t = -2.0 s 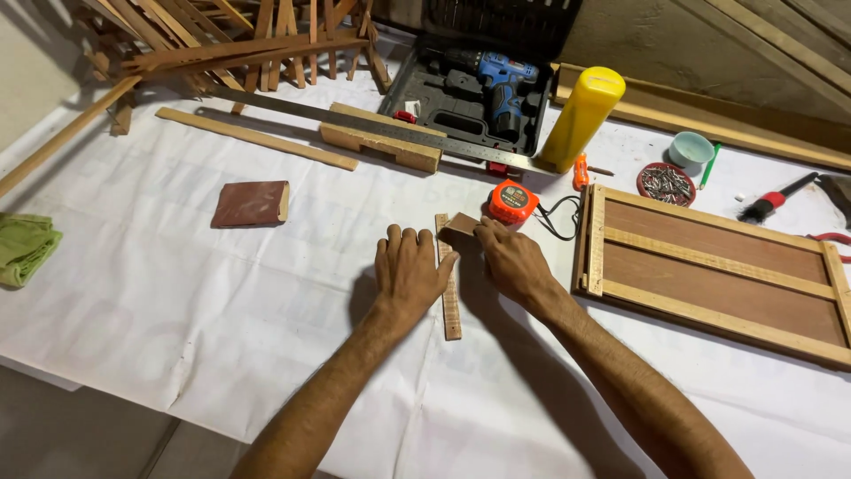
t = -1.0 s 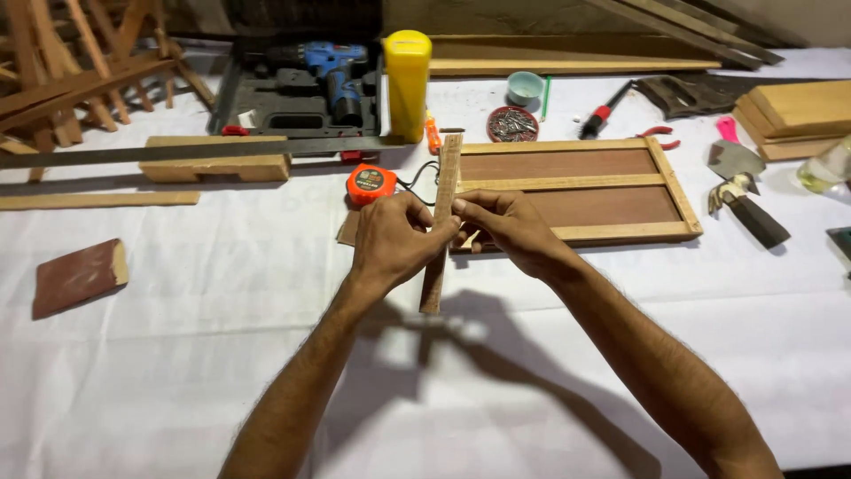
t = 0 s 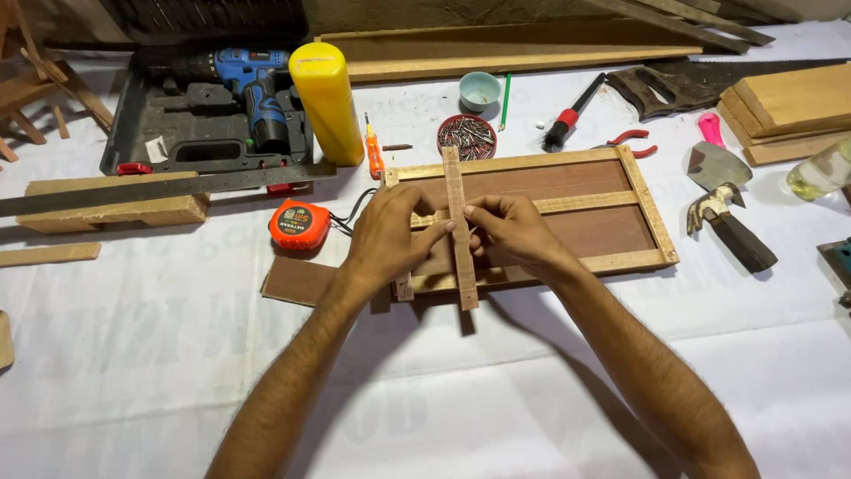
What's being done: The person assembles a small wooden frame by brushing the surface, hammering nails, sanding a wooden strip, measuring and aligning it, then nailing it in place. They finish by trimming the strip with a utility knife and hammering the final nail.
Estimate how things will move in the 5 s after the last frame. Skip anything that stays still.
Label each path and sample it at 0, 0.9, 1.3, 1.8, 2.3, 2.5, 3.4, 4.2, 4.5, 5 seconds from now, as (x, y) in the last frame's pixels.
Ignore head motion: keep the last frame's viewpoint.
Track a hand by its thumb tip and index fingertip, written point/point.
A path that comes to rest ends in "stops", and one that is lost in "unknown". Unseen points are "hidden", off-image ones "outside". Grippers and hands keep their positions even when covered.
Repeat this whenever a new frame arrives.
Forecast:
short wooden strip: (460, 228) (447, 228) (445, 228) (445, 227) stops
orange tape measure: (299, 225) (299, 225) (299, 225) (299, 225) (299, 225) (299, 225) (299, 225) (279, 212) (326, 218) (481, 232)
left hand: (451, 227)/(426, 217) (431, 248)/(429, 220) (431, 248)/(431, 218) (429, 245)/(430, 218) (429, 248)/(428, 218) (427, 248)/(429, 217) (368, 230)/(359, 195) (286, 224)/(241, 208) (359, 288)/(283, 191) (436, 232)/(426, 235)
right hand: (468, 209)/(457, 218) (448, 221)/(452, 208) (445, 220)/(452, 209) (445, 222)/(451, 208) (443, 225)/(447, 211) (443, 222)/(446, 210) (436, 206)/(445, 190) (260, 249)/(281, 183) (333, 236)/(336, 177) (459, 257)/(455, 218)

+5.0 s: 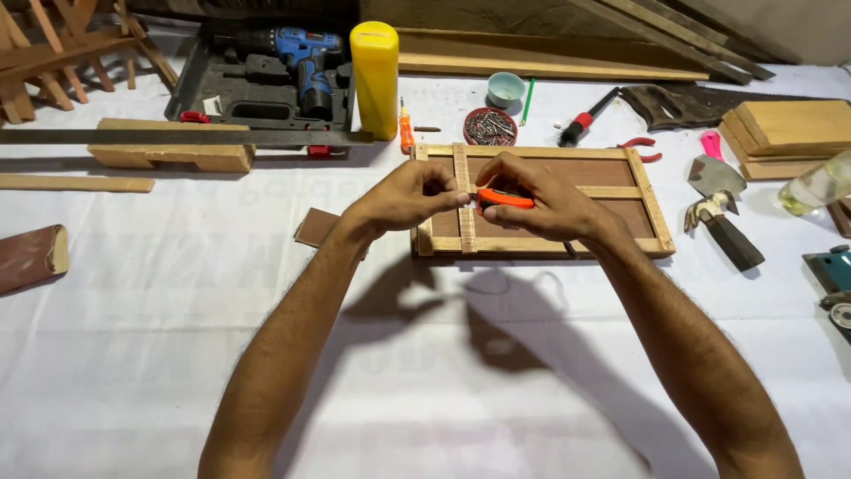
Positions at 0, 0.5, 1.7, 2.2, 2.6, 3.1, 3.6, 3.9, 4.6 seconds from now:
orange tape measure: (505, 200) (534, 189) (530, 193) (527, 195) (526, 195) (528, 196) (474, 172) (325, 208) (265, 252)
left hand: (464, 200)/(455, 204) (449, 187)/(437, 185) (449, 202)/(447, 182) (470, 233)/(462, 175) (472, 232)/(462, 173) (471, 234)/(468, 167) (381, 176)/(382, 168) (282, 212)/(282, 205) (250, 223)/(248, 201)
right hand: (486, 215)/(484, 186) (518, 194)/(507, 180) (513, 197)/(508, 187) (512, 198)/(508, 188) (511, 196)/(505, 187) (512, 196)/(506, 188) (450, 180)/(449, 163) (304, 247)/(305, 197) (268, 237)/(269, 202)

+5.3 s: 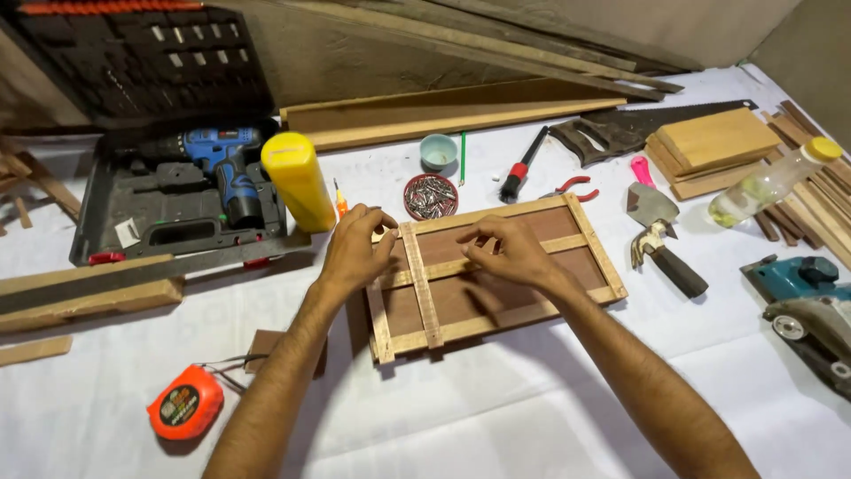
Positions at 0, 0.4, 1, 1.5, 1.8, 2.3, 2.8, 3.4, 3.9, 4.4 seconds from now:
claw hammer: (668, 259) (668, 259) (668, 259) (668, 259) (668, 259) (668, 259) (668, 259) (670, 245) (664, 241) (545, 200)
small metal nail: hidden hidden hidden hidden (434, 196) (449, 162) (523, 194) (647, 236) (625, 228) (471, 210)
left hand: (394, 234)/(390, 229) (413, 200)/(409, 198) (410, 194)/(408, 192) (409, 196)/(407, 195) (412, 198)/(411, 194) (446, 171)/(447, 172) (525, 200)/(519, 209) (643, 235)/(635, 235) (626, 230)/(624, 225) (472, 214)/(474, 208)
right hand: (467, 250)/(464, 241) (455, 210)/(458, 207) (439, 204)/(440, 197) (438, 203)/(438, 198) (435, 198)/(440, 194) (450, 158)/(445, 173) (532, 188)/(523, 198) (659, 262)/(675, 238) (654, 247)/(665, 250) (530, 213)/(538, 213)

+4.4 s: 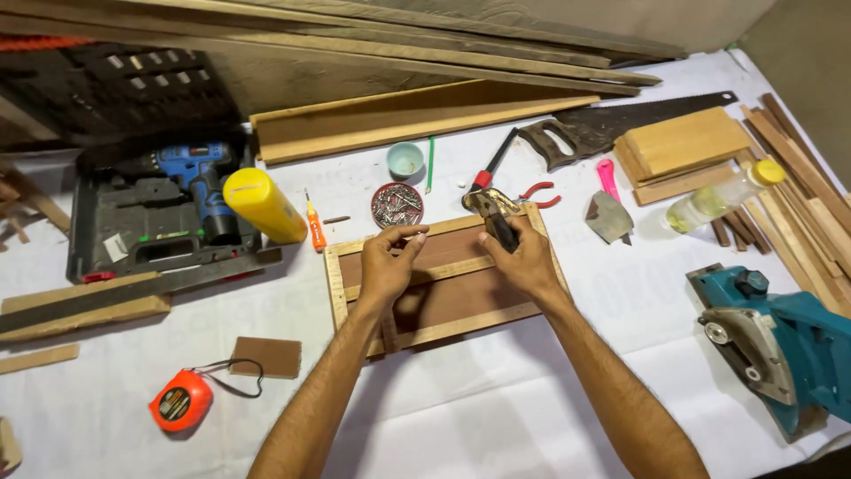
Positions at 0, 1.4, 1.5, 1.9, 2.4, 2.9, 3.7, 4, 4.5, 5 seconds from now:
claw hammer: (497, 224) (393, 236) (393, 235) (390, 236) (388, 235) (384, 235) (395, 239) (394, 232) (393, 226) (461, 231)
small metal nail: (424, 233) (367, 234) (368, 234) (368, 236) (369, 235) (367, 235) (368, 239) (373, 243) (370, 241) hidden
left hand: (425, 238)/(428, 230) (367, 239)/(362, 235) (369, 238)/(364, 235) (370, 238)/(368, 234) (372, 239)/(367, 234) (368, 240)/(360, 233) (371, 242)/(359, 229) stops
right hand: (482, 237)/(493, 234) (377, 263)/(394, 238) (376, 264)/(394, 241) (375, 265)/(391, 243) (372, 263)/(389, 244) (371, 261)/(386, 243) (397, 246)/(401, 240) (399, 239)/(400, 233) (397, 233)/(399, 227) (463, 233)/(466, 230)

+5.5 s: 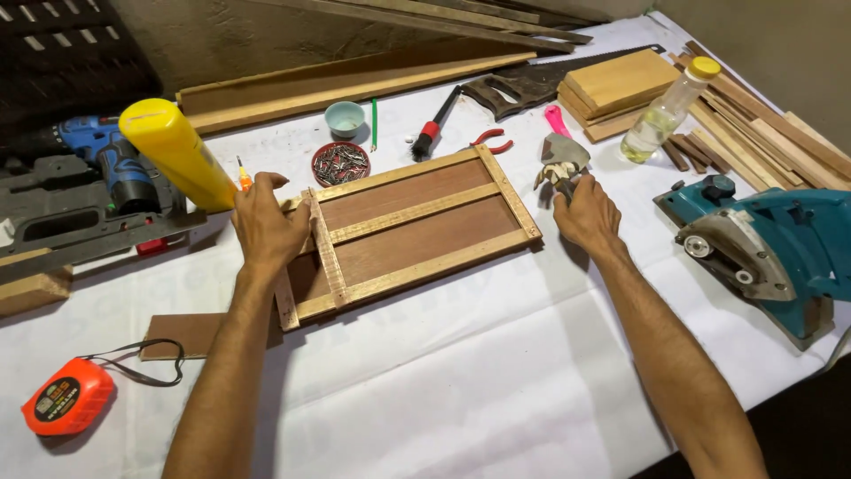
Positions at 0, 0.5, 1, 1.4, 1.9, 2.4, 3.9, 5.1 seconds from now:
claw hammer: (566, 189) (570, 191) (570, 191) (567, 192) (581, 166) (439, 152) (328, 183) (347, 181)
left hand: (306, 206)/(280, 184) (265, 215)/(237, 224) (269, 235)/(238, 248) (383, 223)/(351, 203) (488, 192)/(469, 172) (359, 202)/(337, 190) (338, 271)/(314, 224) (335, 274)/(310, 225)
right hand: (557, 199)/(579, 188) (505, 172)/(531, 172) (511, 186)/(532, 188) (541, 208)/(564, 183) (564, 176)/(572, 183) (441, 159)/(439, 169) (333, 196)/(335, 184) (348, 196)/(354, 187)

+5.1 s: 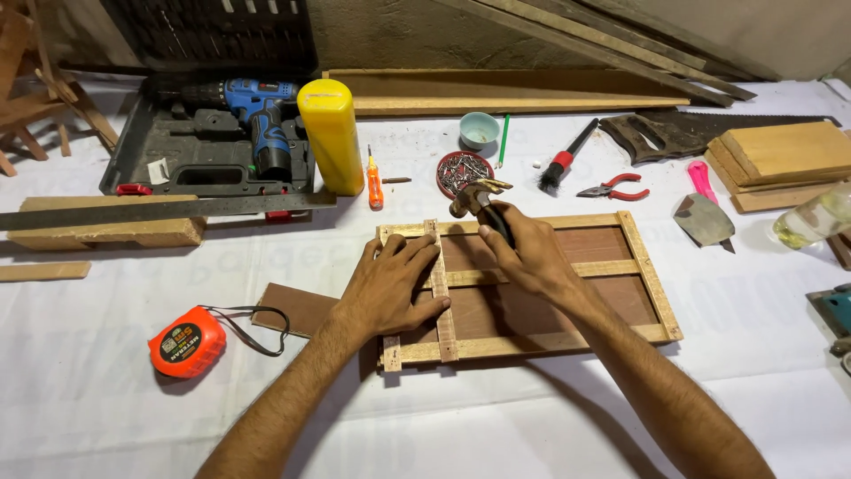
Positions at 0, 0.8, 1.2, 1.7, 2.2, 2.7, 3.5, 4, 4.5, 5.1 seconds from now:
claw hammer: (487, 213) (697, 276) (712, 303) (701, 305) (690, 306) stops
small brown plywood piece: (295, 311) (295, 311) (295, 311) (295, 311) (289, 300) (283, 290) (356, 240) (429, 261) (460, 237) (426, 266)
left hand: (446, 305)/(430, 245) (657, 282)/(664, 231) (684, 312)/(683, 292) (606, 274)/(596, 250) (339, 266)/(328, 243) (275, 304)/(262, 255) (320, 234)/(313, 250) (393, 247)/(390, 255) (436, 287)/(431, 197) (417, 272)/(421, 258)
right hand: (485, 229)/(488, 219) (703, 296)/(715, 276) (716, 325)/(733, 302) (661, 267)/(668, 258) (394, 253)/(401, 243) (303, 308)/(298, 261) (403, 258)/(393, 246) (467, 290)/(481, 223) (477, 237)/(464, 221) (451, 276)/(425, 252)

